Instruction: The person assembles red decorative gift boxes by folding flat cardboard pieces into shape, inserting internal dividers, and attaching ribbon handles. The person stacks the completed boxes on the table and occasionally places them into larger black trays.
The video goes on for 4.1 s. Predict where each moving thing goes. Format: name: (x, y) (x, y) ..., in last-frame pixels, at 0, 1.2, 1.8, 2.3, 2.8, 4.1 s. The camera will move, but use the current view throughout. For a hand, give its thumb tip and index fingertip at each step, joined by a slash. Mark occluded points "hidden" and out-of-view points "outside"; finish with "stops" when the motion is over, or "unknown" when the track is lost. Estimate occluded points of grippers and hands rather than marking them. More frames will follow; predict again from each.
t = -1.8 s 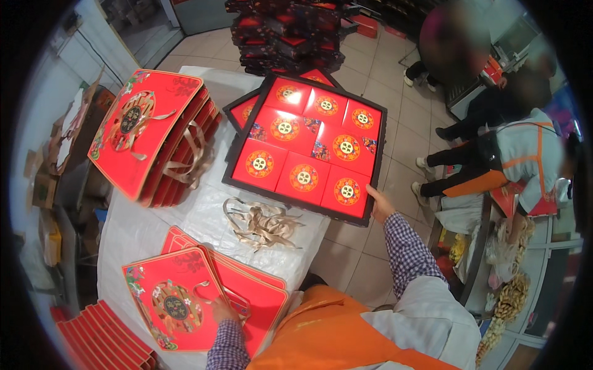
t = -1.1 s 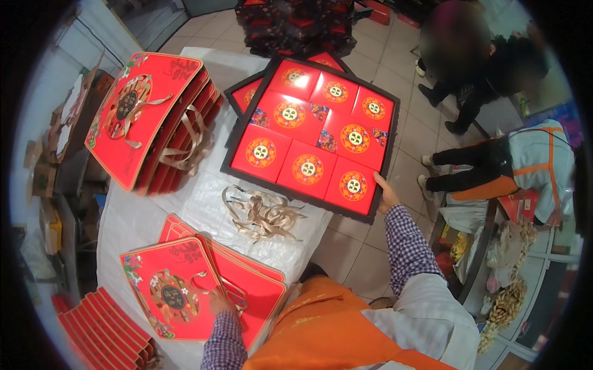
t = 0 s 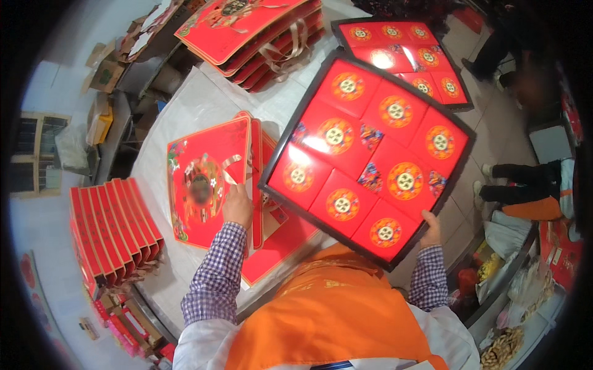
black tray of small red boxes: (369, 157) (302, 225) (299, 237) (282, 249) (289, 250) (188, 248)
red gift box with ribbon handles: (206, 188) (209, 192) (233, 208) (242, 217) (244, 211) (186, 245)
left hand: (246, 199)/(242, 192) (253, 213)/(253, 208) (283, 251)/(284, 246) (244, 274)/(238, 272) (232, 267)/(231, 263) (145, 283)/(163, 272)
right hand: (423, 211)/(419, 202) (340, 270)/(342, 257) (331, 295)/(335, 298) (297, 172)/(307, 166) (308, 171)/(311, 170) (268, 187)/(266, 163)

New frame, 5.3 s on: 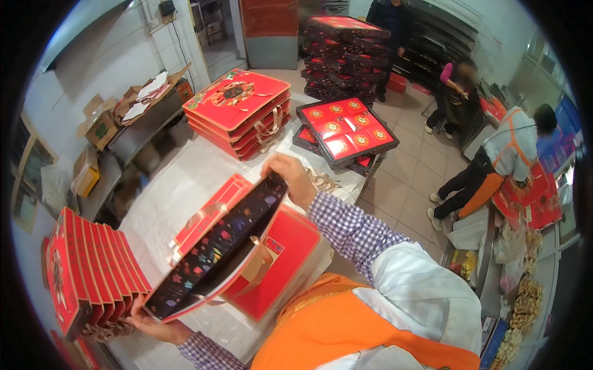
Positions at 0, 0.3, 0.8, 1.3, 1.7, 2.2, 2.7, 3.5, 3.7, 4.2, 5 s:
black tray of small red boxes: (218, 245) (256, 290) hidden hidden hidden hidden hidden hidden hidden hidden hidden
red gift box with ribbon handles: (221, 248) (239, 262) (252, 273) (226, 169) (243, 91) (239, 86) (230, 90) stops
red folding box sleeve with cream label: (273, 259) (273, 259) (273, 259) (273, 259) (273, 259) (273, 259) (273, 259) (251, 249) (252, 247) (245, 247) (208, 252)
left hand: (129, 319)/(139, 302) (168, 339)/(176, 324) (225, 343)/(227, 335) (197, 264)/(195, 252) (216, 147)/(208, 146) (214, 122)/(210, 126) (217, 201)/(207, 207) (248, 307)/(238, 314) (242, 307)/(237, 313) (227, 301)/(227, 299) (207, 301)/(204, 296)
right hand: (271, 164)/(266, 175) (297, 217)/(289, 217) (315, 248)/(307, 237) (304, 149)/(295, 141) (301, 82)/(295, 82) (284, 77)/(280, 80) (299, 103)/(296, 98) (313, 223)/(307, 215) (313, 222)/(308, 213) (312, 224)/(309, 215) (179, 209)/(161, 208)

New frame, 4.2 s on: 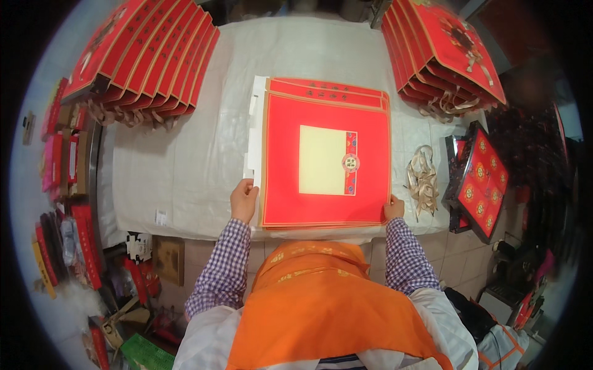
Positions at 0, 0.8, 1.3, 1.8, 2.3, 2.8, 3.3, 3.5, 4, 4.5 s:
red folding box sleeve with cream label: (324, 157) (319, 147) (341, 162) (335, 143) (378, 154) (369, 157) (344, 154) (333, 153) (308, 160) (292, 162)
left hand: (257, 185)/(258, 182) (251, 209)/(255, 204) (267, 235)/(273, 230) (154, 171)/(177, 128) (224, 231)/(216, 122) (242, 226)/(247, 107) (186, 230)/(248, 124) (96, 223)/(207, 109) (230, 171)/(240, 153) (211, 151)/(217, 141)
right hand: (386, 206)/(391, 196) (344, 84)/(326, 57) (378, 121)/(365, 101) (429, 132)/(433, 122) (439, 130)/(450, 126) (428, 122)/(440, 113) (421, 119)/(422, 108) (415, 114)/(417, 102) (336, 127)/(342, 106) (400, 200)/(412, 174)

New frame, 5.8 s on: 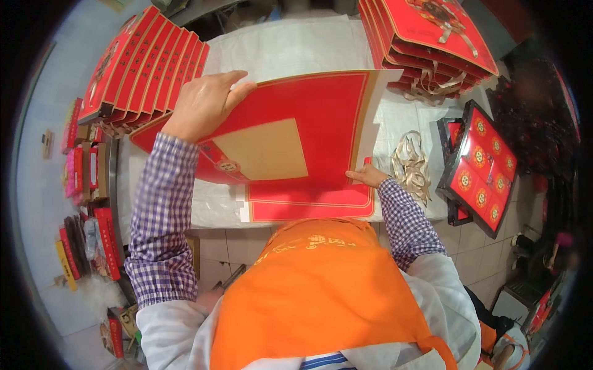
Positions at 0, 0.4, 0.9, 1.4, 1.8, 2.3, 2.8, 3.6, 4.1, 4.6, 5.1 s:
red folding box sleeve with cream label: (278, 134) (280, 159) (296, 156) (284, 155) (277, 153) (266, 150) (267, 167) (283, 196) (293, 188) (286, 181) (287, 186)
left hand: (245, 84)/(239, 77) (272, 109)/(263, 93) (288, 118)/(279, 103) (302, 104)/(296, 97) (290, 105)/(283, 95) (255, 119)/(238, 90) (268, 132)/(252, 112) (285, 156)/(266, 132) (298, 149)/(282, 129) (301, 156)/(286, 135) (280, 169)/(265, 152)
right hand: (346, 173)/(348, 176) (349, 210)/(346, 201) (351, 195)/(357, 205) (365, 190)/(353, 195) (315, 134)/(313, 138) (311, 137)/(309, 141) (312, 124)/(311, 128) (329, 134)/(326, 136) (329, 132)/(324, 135) (306, 127)/(299, 111) (308, 123)/(302, 118)

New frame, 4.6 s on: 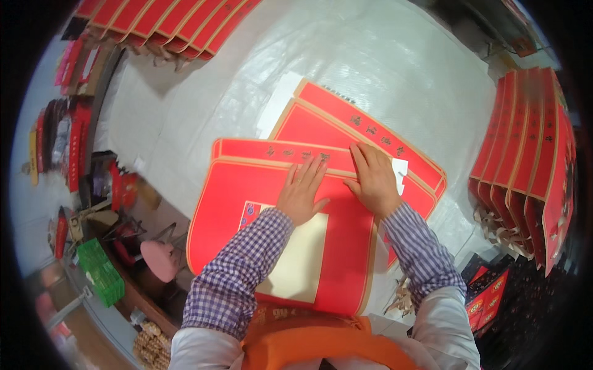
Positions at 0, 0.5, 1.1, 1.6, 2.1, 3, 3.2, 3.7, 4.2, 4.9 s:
red folding box sleeve with cream label: (289, 231) (287, 236) (343, 168) (352, 176) (352, 179) (448, 271) (444, 205) (316, 177) (308, 177) (317, 163)
left hand: (325, 200)/(322, 164) (290, 215)/(282, 183) (336, 227)/(334, 188) (315, 197)/(294, 158) (287, 167)/(265, 144) (321, 332)/(343, 262) (289, 263)/(299, 209) (282, 135)/(276, 105) (259, 221)/(247, 195) (281, 180)/(288, 155)
right hand: (355, 178)/(361, 152) (360, 170)/(357, 154) (408, 216)/(413, 205) (419, 233)/(420, 228) (423, 239)/(424, 233) (414, 250)/(416, 243) (410, 245)/(413, 239) (384, 243)/(388, 240) (377, 240)/(384, 238) (407, 128)/(424, 113)

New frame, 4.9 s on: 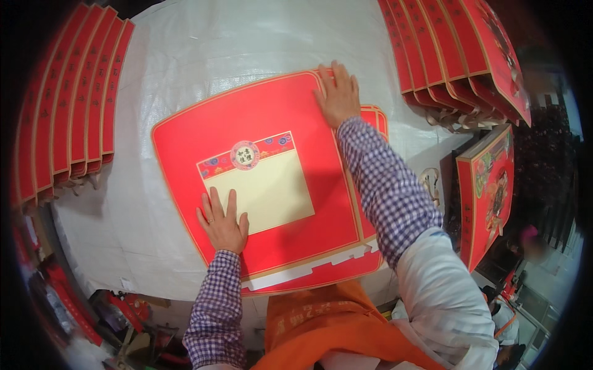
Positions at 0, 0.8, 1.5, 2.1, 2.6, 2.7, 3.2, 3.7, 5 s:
red folding box sleeve with cream label: (259, 180) (260, 181) (264, 190) (264, 208) outside outside outside outside outside
left hand: (242, 215)/(231, 192) (235, 221)/(223, 200) (210, 263)/(191, 253) (202, 273)/(203, 261) outside/(104, 355) unknown
right hand: (316, 92)/(322, 68) (351, 201)/(359, 178) (355, 227)/(359, 202) (347, 233)/(336, 218) (464, 308)/(464, 274) (501, 345)/(512, 301) (460, 353)/(466, 322) (466, 364)/(482, 335) outside

